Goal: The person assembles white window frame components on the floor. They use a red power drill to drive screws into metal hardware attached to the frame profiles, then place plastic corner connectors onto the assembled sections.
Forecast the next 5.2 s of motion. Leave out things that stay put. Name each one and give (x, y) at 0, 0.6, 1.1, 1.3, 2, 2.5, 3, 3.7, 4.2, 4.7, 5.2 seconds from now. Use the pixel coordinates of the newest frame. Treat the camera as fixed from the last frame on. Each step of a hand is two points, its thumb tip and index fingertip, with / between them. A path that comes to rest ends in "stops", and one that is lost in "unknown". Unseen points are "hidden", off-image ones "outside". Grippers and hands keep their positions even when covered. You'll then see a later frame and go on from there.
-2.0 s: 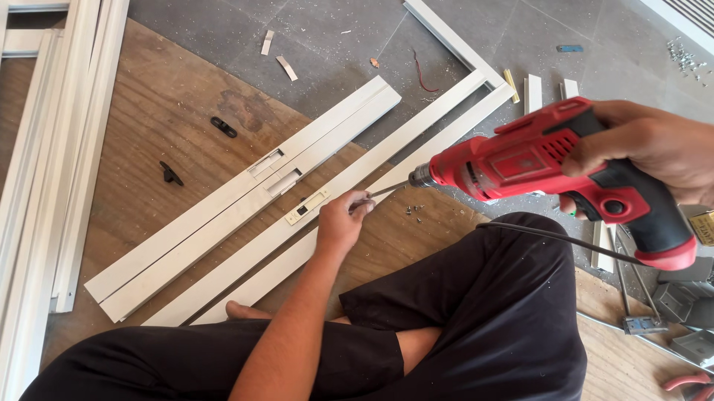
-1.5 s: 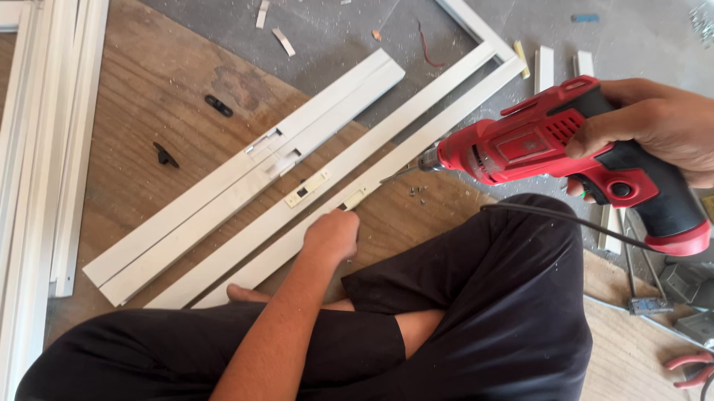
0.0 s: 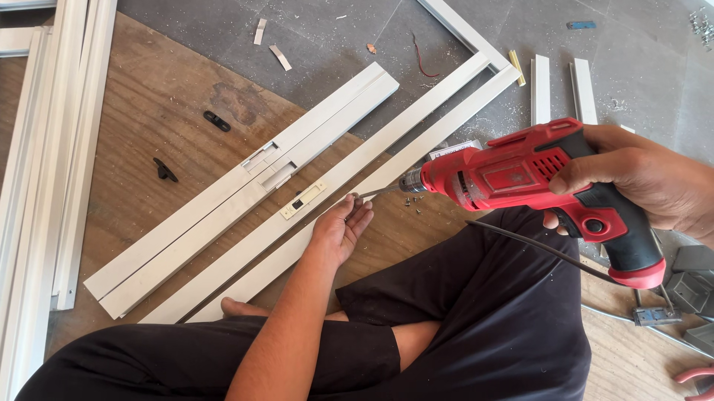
red power drill: (524, 176) (538, 178) (522, 164) (511, 162) (476, 161) (416, 159) (412, 161) (394, 162) (395, 147) (408, 150) (421, 167)
L-shaped white frame section with latch: (368, 189) (368, 189) (368, 189) (368, 189) (359, 192) (361, 195) (359, 197) (365, 199) (362, 192) (364, 198) (350, 213)
left hand: (349, 196)/(356, 199) (359, 196)/(366, 196) (372, 202)/(368, 194) (373, 200)/(369, 195) (369, 205)/(364, 198) (367, 208)/(359, 199) (366, 209)/(358, 199) (363, 208)/(358, 196) (359, 207)/(355, 193) (356, 212)/(351, 190) (328, 232)/(307, 214)
right hand: (558, 187)/(533, 160) (568, 201)/(538, 158) (550, 182)/(532, 156) (540, 181)/(525, 155) (478, 175)/(457, 147) (427, 194)/(406, 131) (434, 195)/(407, 139) (422, 193)/(390, 141) (417, 175)/(399, 135) (430, 179)/(407, 148) (445, 193)/(410, 155)

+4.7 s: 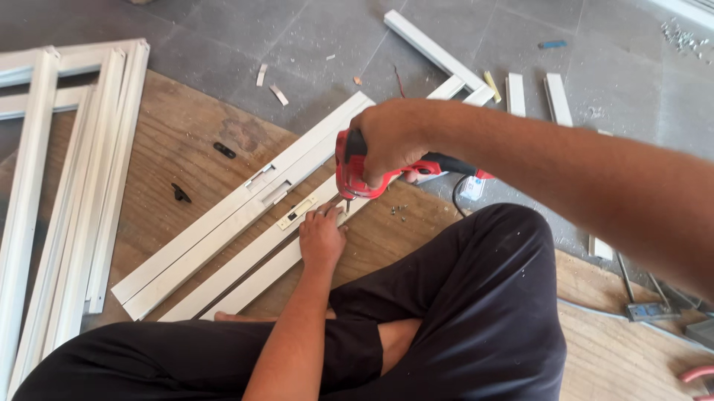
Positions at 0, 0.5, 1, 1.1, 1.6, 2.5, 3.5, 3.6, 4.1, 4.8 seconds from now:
red power drill: (363, 165) (373, 178) (466, 173) (484, 182) (469, 161) (487, 151) (589, 149) (579, 153) (583, 174) (589, 205)
L-shaped white frame section with latch: (343, 212) (330, 223) (327, 207) (317, 197) (46, 209) outside stops
straight white profile with latch: (298, 212) (298, 212) (298, 212) (298, 212) (298, 212) (303, 221) (256, 292) stops
small white Eagle Boss box: hidden (430, 170) (430, 170) (430, 170) (430, 170) (430, 170) (430, 170) (430, 170) (433, 165) (441, 133)
small white Eagle Boss box: (473, 187) (473, 187) (473, 187) (473, 187) (473, 187) (473, 187) (473, 187) (453, 173) (467, 172) (467, 172)
left hand: (345, 229)/(340, 209) (320, 248)/(301, 232) (318, 229)/(294, 213) (305, 222)/(282, 201) (41, 237)/outside (254, 258)/(230, 242) (452, 160)/(451, 142) (458, 165)/(459, 138) (434, 154)/(431, 118) (439, 143)/(443, 137)
right hand: (379, 187)/(365, 164) (392, 198)/(366, 169) (481, 178)/(457, 146) (507, 192)/(476, 153) (500, 172)/(472, 158) (514, 161)/(494, 145) (573, 174)/(563, 153) (567, 173)/(560, 152) unknown

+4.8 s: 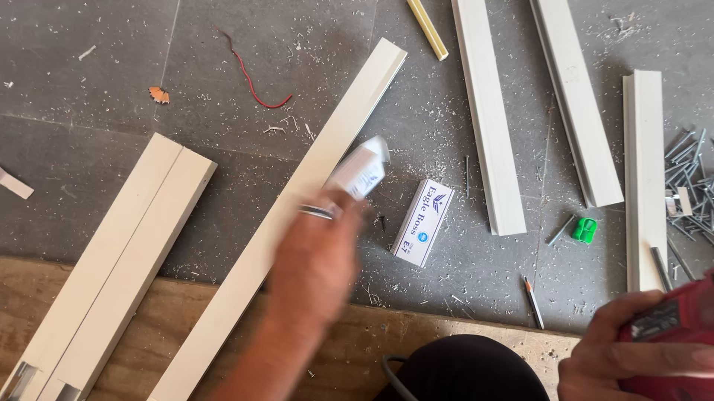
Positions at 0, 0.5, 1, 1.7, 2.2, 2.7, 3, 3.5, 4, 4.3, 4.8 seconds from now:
red power drill: (675, 340) (619, 385) outside outside outside (329, 341) (387, 309) (313, 361) outside outside outside
straight white profile with latch: (201, 351) (201, 351) (201, 351) (201, 351) (258, 268) (304, 300) (320, 321) (297, 303) (272, 278) (269, 281) (274, 285)
small white Eagle Boss box: (357, 174) (357, 197) stops
small dark screw: (383, 223) (299, 255) outside outside outside (96, 160) (136, 65) outside outside outside outside
left hand: (355, 214)/(361, 196) (313, 263)/(311, 252) outside outside outside outside outside outside outside outside outside
right hand: (662, 365)/(648, 318) outside/(564, 361) outside outside outside outside/(343, 328) (384, 336)/(354, 325) outside/(325, 332) outside/(265, 381) outside/(269, 398) outside/(283, 382)

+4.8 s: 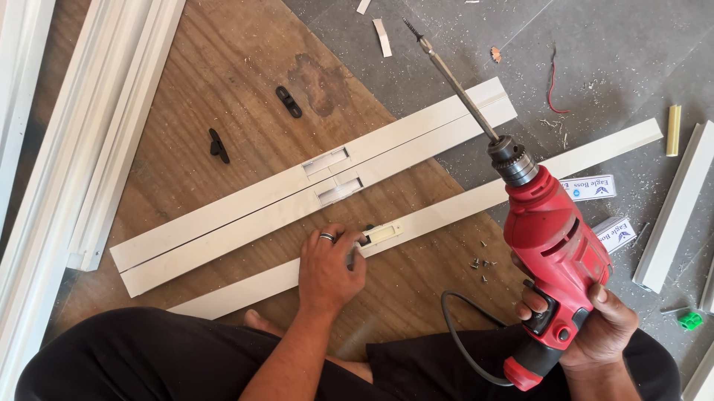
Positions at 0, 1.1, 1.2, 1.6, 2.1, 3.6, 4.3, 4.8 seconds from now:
red power drill: (554, 251) (623, 274) (618, 275) (589, 271) (493, 259) (477, 252) (474, 253) (458, 249)
small dark screw: (411, 27) (388, 251) (386, 253) (382, 257) (367, 285) (377, 293) stops
left hand: (358, 254)/(360, 237) (383, 247)/(357, 233) (385, 247)/(356, 231) (384, 248)/(357, 232) (385, 245)/(360, 231) stops
right hand: (604, 291)/(559, 247) (604, 320)/(624, 239) (602, 321)/(617, 242) (582, 322)/(592, 230) (516, 329)/(490, 216) (507, 322)/(486, 232) (506, 323)/(478, 230) (498, 321)/(468, 225)

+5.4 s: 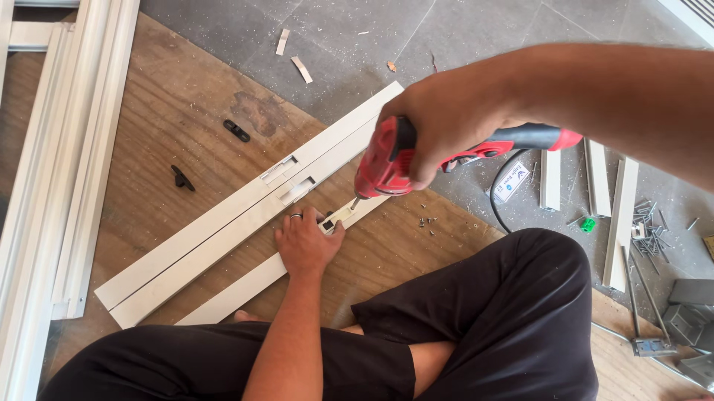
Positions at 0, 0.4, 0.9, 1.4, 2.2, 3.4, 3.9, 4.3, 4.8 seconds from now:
red power drill: (396, 158) (391, 163) (492, 170) (589, 240) (538, 243) (502, 246) (496, 182) (473, 171) (504, 175)
small dark screw: (351, 208) hidden hidden hidden hidden (326, 184) stops
left hand: (339, 225)/(317, 221) (357, 214)/(349, 204) (360, 212)/(350, 207) (348, 204)/(342, 198) (389, 192)/(387, 186) (326, 201)/(330, 205) (358, 211)/(362, 206) (360, 213)/(362, 205) (307, 210)/(304, 208)
right hand: (419, 193)/(389, 151) (404, 192)/(399, 163) (500, 194)/(480, 167) (624, 284)/(578, 222) (585, 261)/(531, 238) (547, 264)/(497, 224) (526, 202)/(493, 159) (494, 189)/(476, 157) (535, 190)/(518, 165)

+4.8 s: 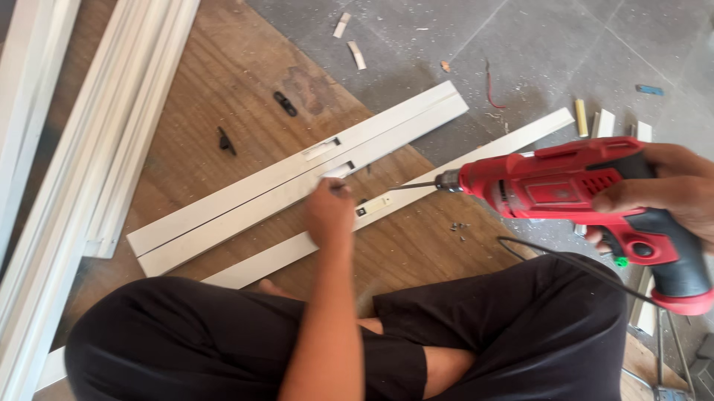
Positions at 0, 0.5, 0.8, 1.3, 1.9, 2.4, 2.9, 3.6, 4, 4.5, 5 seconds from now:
red power drill: (563, 186) (553, 209) (564, 207) (569, 206) (587, 219) (591, 213) (579, 205) (546, 192) (529, 179) (470, 153) (457, 150)
left hand: (347, 188)/(344, 187) (358, 208)/(357, 206) (353, 204)/(351, 201) (367, 182)/(373, 184) (384, 189)/(391, 193) (389, 193)/(397, 190) (402, 198)/(398, 194) (397, 204)/(392, 197) (397, 204)/(391, 196) (385, 204)/(383, 194) (385, 201)/(382, 192)
right hand: (597, 206)/(580, 179) (580, 224)/(562, 195) (589, 221)/(571, 194) (610, 225)/(587, 197) (625, 253)/(587, 192) (626, 242)/(593, 188) (612, 232)/(585, 185) (566, 215)/(553, 178) (537, 199)/(528, 168) (477, 181)/(474, 150) (462, 181)/(455, 150)

